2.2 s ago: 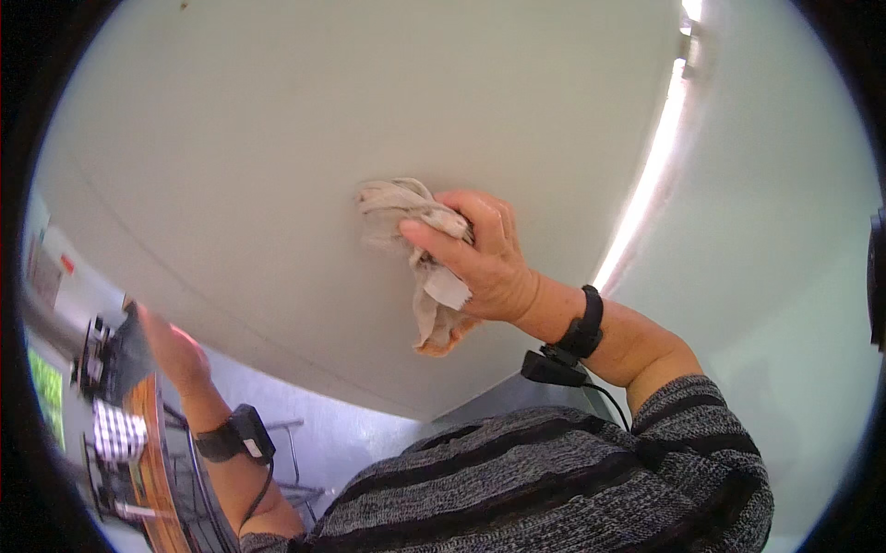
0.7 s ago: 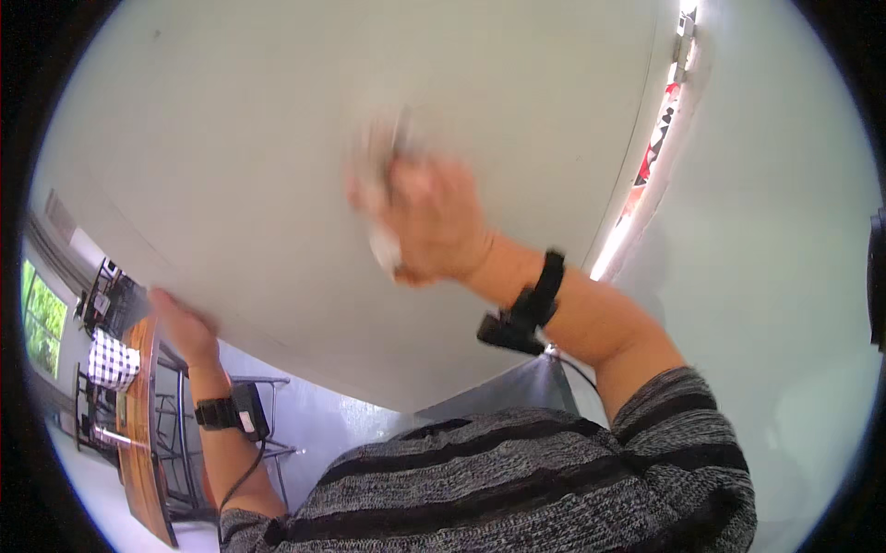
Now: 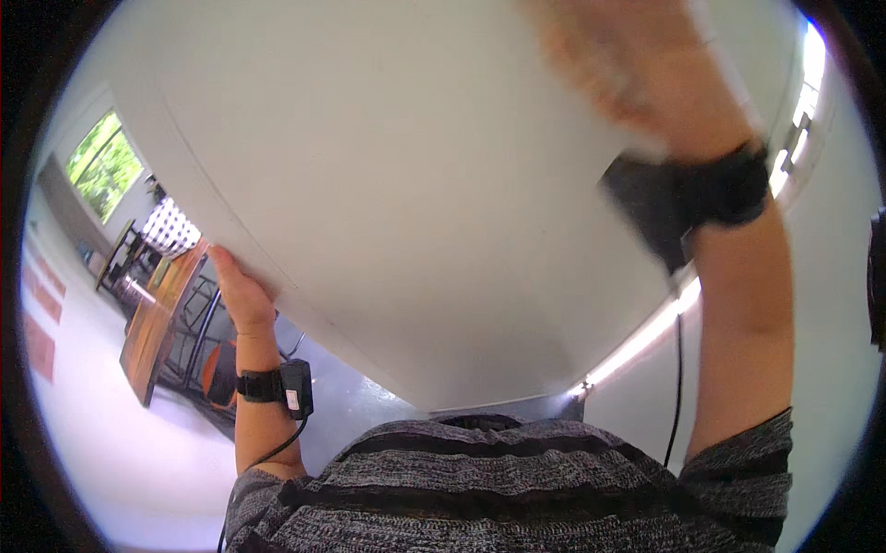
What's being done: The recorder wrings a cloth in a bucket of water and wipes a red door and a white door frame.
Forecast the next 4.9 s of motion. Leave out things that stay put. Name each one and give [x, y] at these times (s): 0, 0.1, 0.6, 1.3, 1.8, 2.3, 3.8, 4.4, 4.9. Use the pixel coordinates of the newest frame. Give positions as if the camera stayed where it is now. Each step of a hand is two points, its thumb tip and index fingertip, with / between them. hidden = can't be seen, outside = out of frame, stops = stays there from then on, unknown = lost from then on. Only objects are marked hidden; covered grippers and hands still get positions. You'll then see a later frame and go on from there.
beige cleaning cloth: [588, 62] [435, 147] [527, 151] [369, 360] outside [189, 165] [669, 323] [650, 349] [700, 319]
white door: [443, 194] [438, 226] [439, 185] [454, 183] [431, 13] [461, 18] [466, 281] [461, 259] [567, 228]
left hand: [209, 247]/[227, 217] [207, 247]/[226, 220] [226, 250]/[252, 228] [222, 268]/[227, 249] [224, 280]/[243, 265] [225, 274]/[242, 258] [190, 261]/[205, 258] [203, 206]/[200, 204] [308, 119]/[302, 119]
right hand: outside [403, 64]/[371, 18] [533, 130]/[505, 69] [404, 359]/[384, 357] unknown

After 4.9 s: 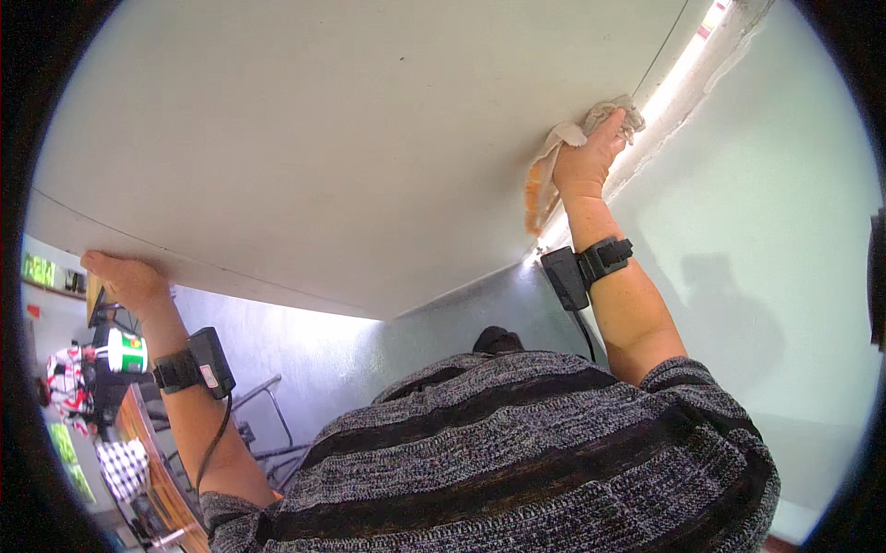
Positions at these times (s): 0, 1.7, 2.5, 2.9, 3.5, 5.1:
beige cleaning cloth: [574, 138] [813, 154] [577, 190] [681, 1] [585, 117] hidden
white door: [353, 145] [633, 131] [666, 121] [690, 159] stops
left hand: [101, 250]/[102, 247] outside outside [387, 224]/[386, 227] [407, 288]/[404, 282] [365, 293]/[363, 287]

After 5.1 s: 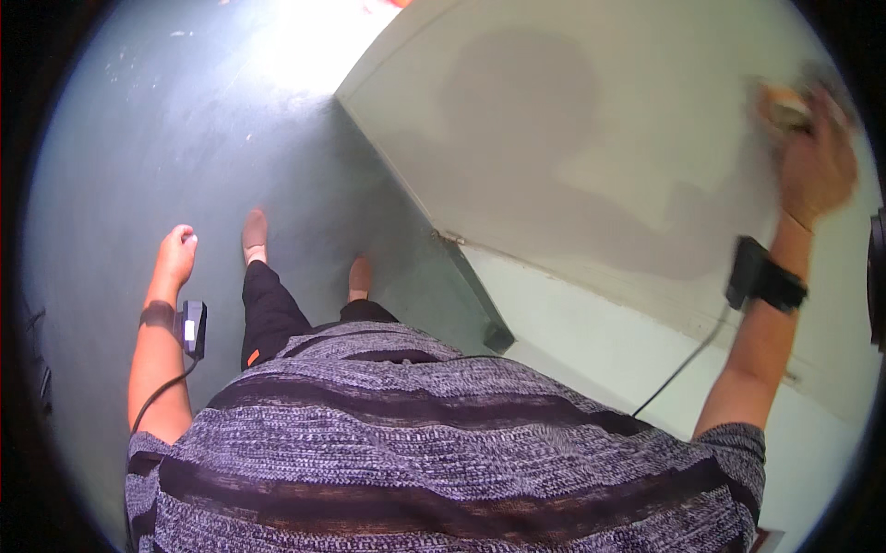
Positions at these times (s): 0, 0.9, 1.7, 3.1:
beige cleaning cloth: hidden [851, 192] [245, 126] outside
left hand: [186, 233]/[184, 226] [145, 224]/[145, 218] [255, 77]/[294, 110] outside

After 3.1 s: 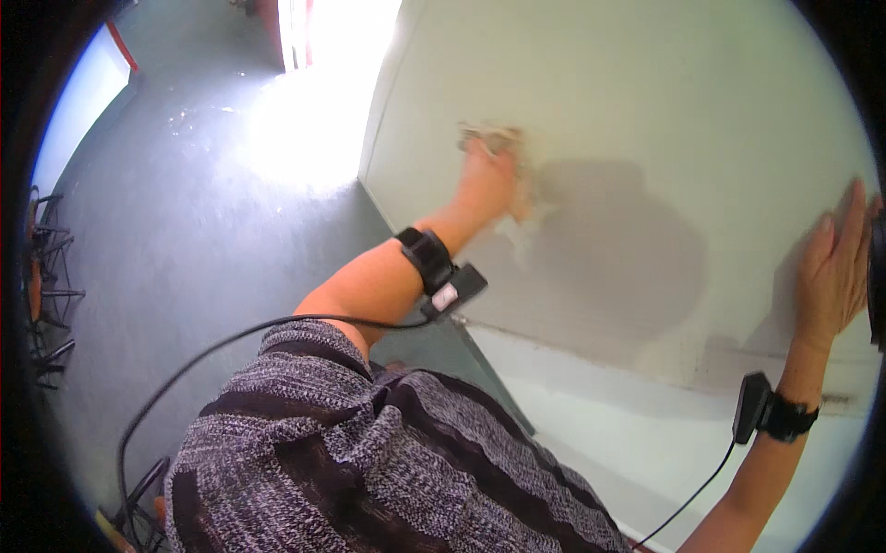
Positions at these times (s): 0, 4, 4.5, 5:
beige cleaning cloth: [501, 149] [709, 207] [605, 259] [574, 154]
left hand: [518, 163]/[504, 142] [300, 320]/[293, 316] [280, 382]/[273, 373] [274, 355]/[266, 346]
right hand: [832, 212]/[861, 197] [721, 201]/[735, 172] [616, 254]/[606, 231] [578, 138]/[574, 106]

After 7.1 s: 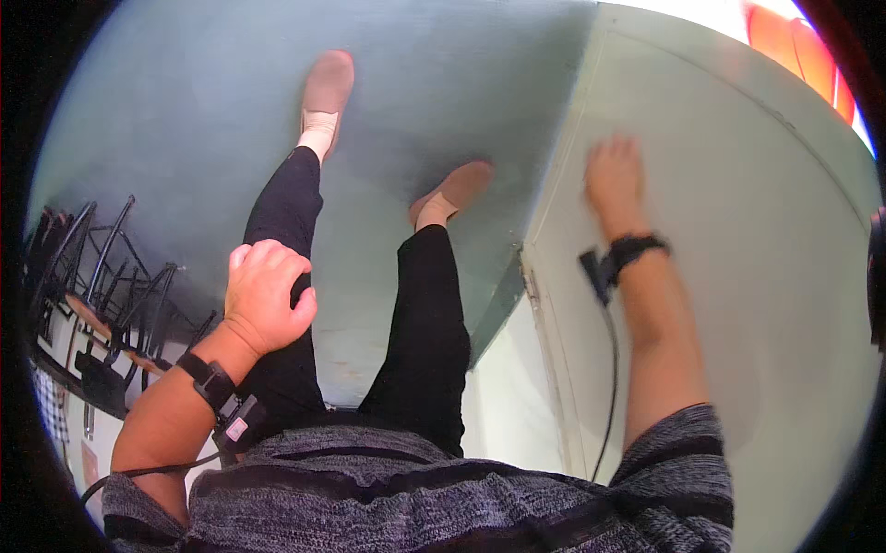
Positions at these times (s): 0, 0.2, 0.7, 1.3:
beige cleaning cloth: [626, 73] [613, 54] [561, 127] [467, 260]
left hand: [306, 290]/[305, 272] [297, 301]/[296, 277] [290, 312]/[295, 287] [339, 272]/[324, 242]
right hand: [599, 178]/[602, 169] [620, 38]/[628, 6] [537, 266]/[541, 258] [477, 249]/[482, 209]

